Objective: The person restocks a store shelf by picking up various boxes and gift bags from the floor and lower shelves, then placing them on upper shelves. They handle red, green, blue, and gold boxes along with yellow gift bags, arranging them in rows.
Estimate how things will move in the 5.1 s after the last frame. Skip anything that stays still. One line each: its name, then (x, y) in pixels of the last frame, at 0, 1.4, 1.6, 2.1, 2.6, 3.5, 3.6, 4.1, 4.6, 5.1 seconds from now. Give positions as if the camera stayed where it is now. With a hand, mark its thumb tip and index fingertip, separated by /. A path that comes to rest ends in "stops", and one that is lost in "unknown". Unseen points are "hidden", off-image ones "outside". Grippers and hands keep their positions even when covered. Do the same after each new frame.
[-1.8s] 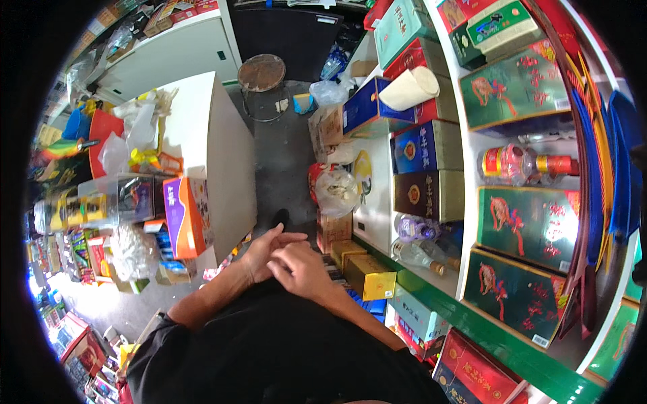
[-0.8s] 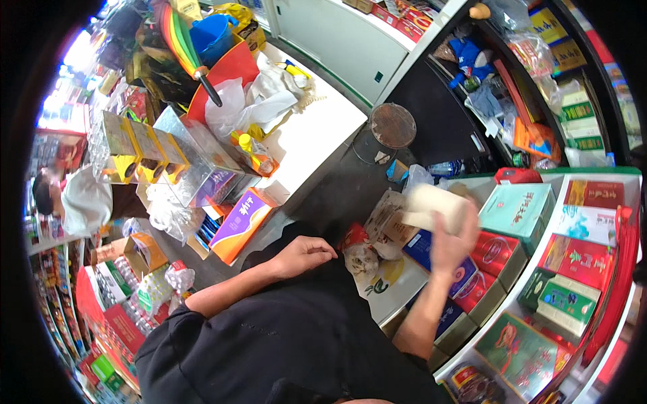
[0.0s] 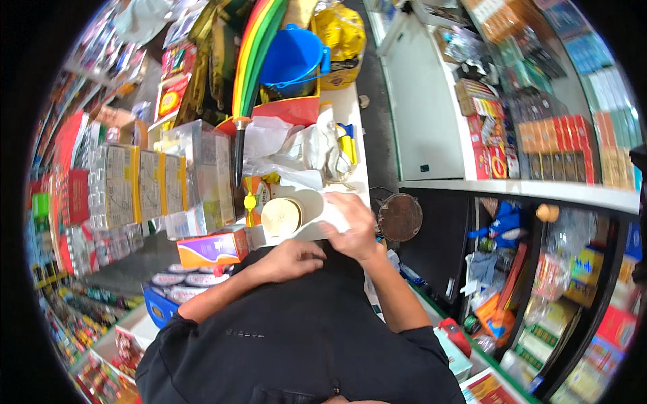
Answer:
green and blue liquor box: (345, 351) (345, 351) (345, 351) (345, 351) (346, 357) (327, 377) (325, 380) (320, 396) (327, 398) (323, 392)
left hand: (319, 266)/(322, 257) (333, 199)/(324, 193) (331, 197)/(312, 198) (360, 350)/(378, 371) (364, 342)/(365, 371) outside outside unknown
right hand: (323, 218)/(328, 197) (363, 225)/(360, 223) (362, 226)/(360, 224) (362, 230)/(362, 230) (346, 348)/(321, 355) (295, 365)/(295, 362) (296, 367)/(292, 365) (313, 379)/(288, 374) (320, 374)/(294, 377) (292, 363)/(292, 367)

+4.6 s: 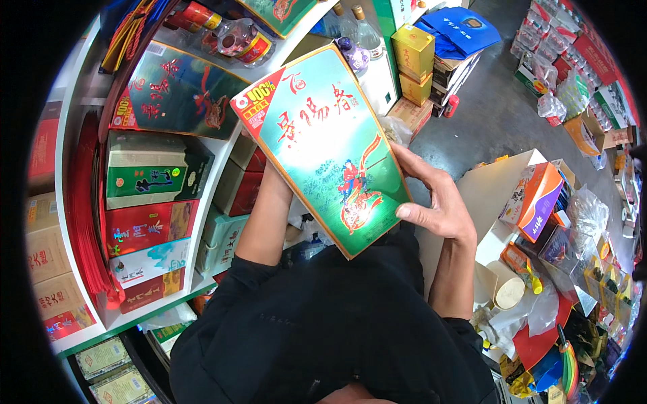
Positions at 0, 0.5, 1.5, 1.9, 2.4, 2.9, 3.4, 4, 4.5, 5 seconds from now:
green and blue liquor box: (321, 151) (331, 152) (335, 157) (341, 157) (354, 175) (370, 140) outside hidden hidden hidden
right hand: (396, 212)/(389, 144) (430, 187)/(399, 152) (433, 191)/(399, 155) (381, 217)/(399, 140) (374, 205)/(397, 141) (404, 176)/(391, 136) (543, 64)/outside unknown

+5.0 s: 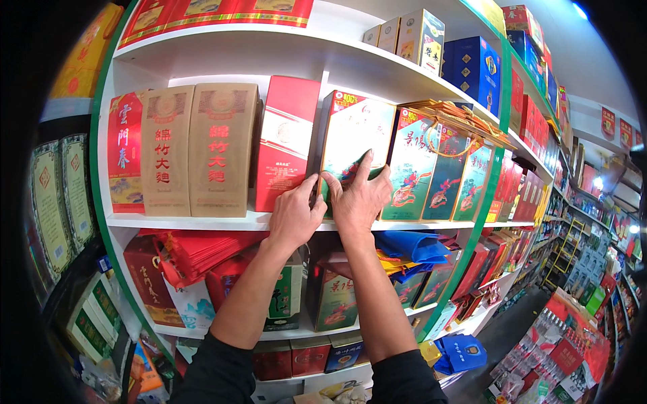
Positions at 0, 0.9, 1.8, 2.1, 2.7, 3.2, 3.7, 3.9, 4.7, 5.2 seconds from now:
red liquor box with cream band: (287, 142) (286, 135) (289, 130) (279, 133) (277, 139) (298, 142) (280, 137) (280, 136) (277, 189) (277, 189)
left hand: (318, 199)/(312, 175) (306, 175)/(273, 133) (305, 175)/(266, 144) (293, 193)/(267, 163) (277, 200)/(258, 168) (269, 197)/(257, 171) (270, 196)/(254, 169) (272, 197)/(255, 170) (311, 379)/(330, 378) (324, 385)/(329, 382)
right hand: (325, 176)/(373, 153) (333, 193)/(352, 189) (310, 187)/(309, 164) (302, 188)/(296, 159) (283, 158)/(290, 153) (294, 197)/(321, 168) (276, 198)/(304, 175) (276, 200)/(305, 173) (292, 392)/(294, 379) (345, 382)/(362, 369)

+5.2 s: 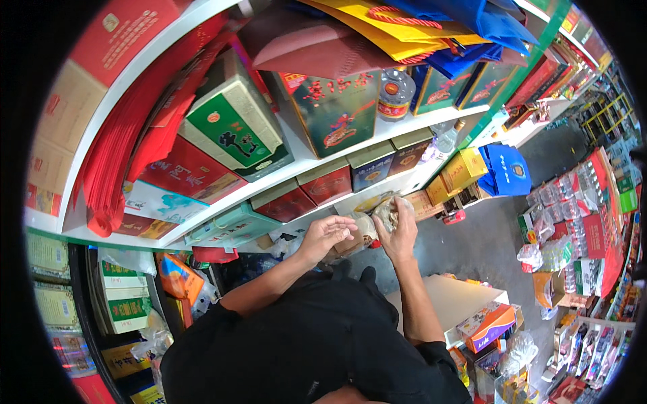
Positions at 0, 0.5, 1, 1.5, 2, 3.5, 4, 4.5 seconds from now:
stack of blue, yellow and maroon gift bags: (404, 32) (404, 32) (404, 32) (409, 18) (411, 18) (457, 228) (429, 235) (513, 217)
left hand: (347, 231)/(354, 221) (304, 244)/(308, 240) (293, 246)/(298, 242) (296, 241)/(302, 238) (318, 223)/(324, 221) (323, 239)/(327, 238) (298, 244)/(301, 243) (323, 241)/(324, 242)
right hand: (375, 216)/(394, 198) (461, 101)/(474, 73) (517, 66)/(491, 50) (526, 17)/(487, 9) (474, 22)/(465, 10) (484, 266)/(493, 257) (454, 263)/(461, 255) (518, 258)/(513, 254)

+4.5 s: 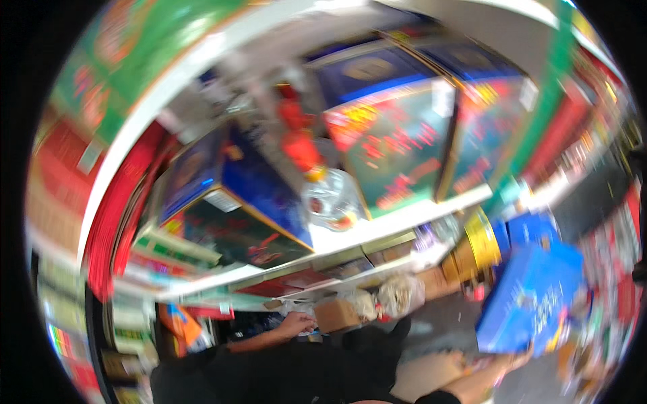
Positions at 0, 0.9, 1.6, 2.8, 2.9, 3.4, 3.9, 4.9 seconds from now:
green and blue liquor box: (238, 202) (238, 202) (238, 202) (238, 202) (238, 202) (238, 202) (238, 202) (236, 267)
stack of blue, yellow and maroon gift bags: (531, 295) (453, 327) (496, 312) (525, 244) stops
left hand: (312, 321)/(315, 321) (408, 281)/(422, 273) (481, 265)/(482, 249) (334, 321)/(333, 319) (332, 322)/(331, 320) (357, 312)/(356, 309) (301, 318)/(304, 312) (298, 321)/(245, 274)
right hand: (531, 343)/(528, 335) (489, 353)/(500, 333) (509, 348)/(521, 334) (545, 265)/(540, 272) (544, 268)/(538, 275) (550, 268)/(556, 277) (271, 268)/(317, 235) (249, 294)/(306, 283)

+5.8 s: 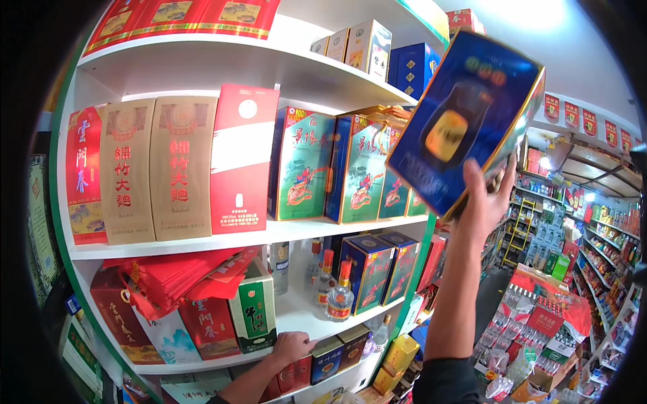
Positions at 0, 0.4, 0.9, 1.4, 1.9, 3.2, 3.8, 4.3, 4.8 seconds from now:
green and blue liquor box: (467, 123) (460, 65) (351, 152) (326, 164) (328, 168) (445, 265) (452, 285) (388, 323) (324, 303)
red liquor box with cream band: (243, 159) (243, 159) (243, 159) (243, 159) (243, 159) (254, 150) (252, 156) (275, 144) (138, 192)
left hand: (317, 343)/(305, 345) (317, 344)/(306, 346) (317, 344)/(305, 346) (315, 347)/(304, 348) (312, 346)/(302, 347) (260, 169)/(227, 129) (267, 176)/(244, 128) (283, 171)/(251, 117) (108, 221)/(43, 182)
right hand: (468, 163)/(507, 155) (485, 78)/(490, 78) (335, 181)/(399, 162) (300, 195)/(360, 166) (309, 199)/(369, 170) (453, 298)/(458, 281) (459, 323)/(459, 302) (400, 356)/(402, 324) (305, 337)/(349, 310)

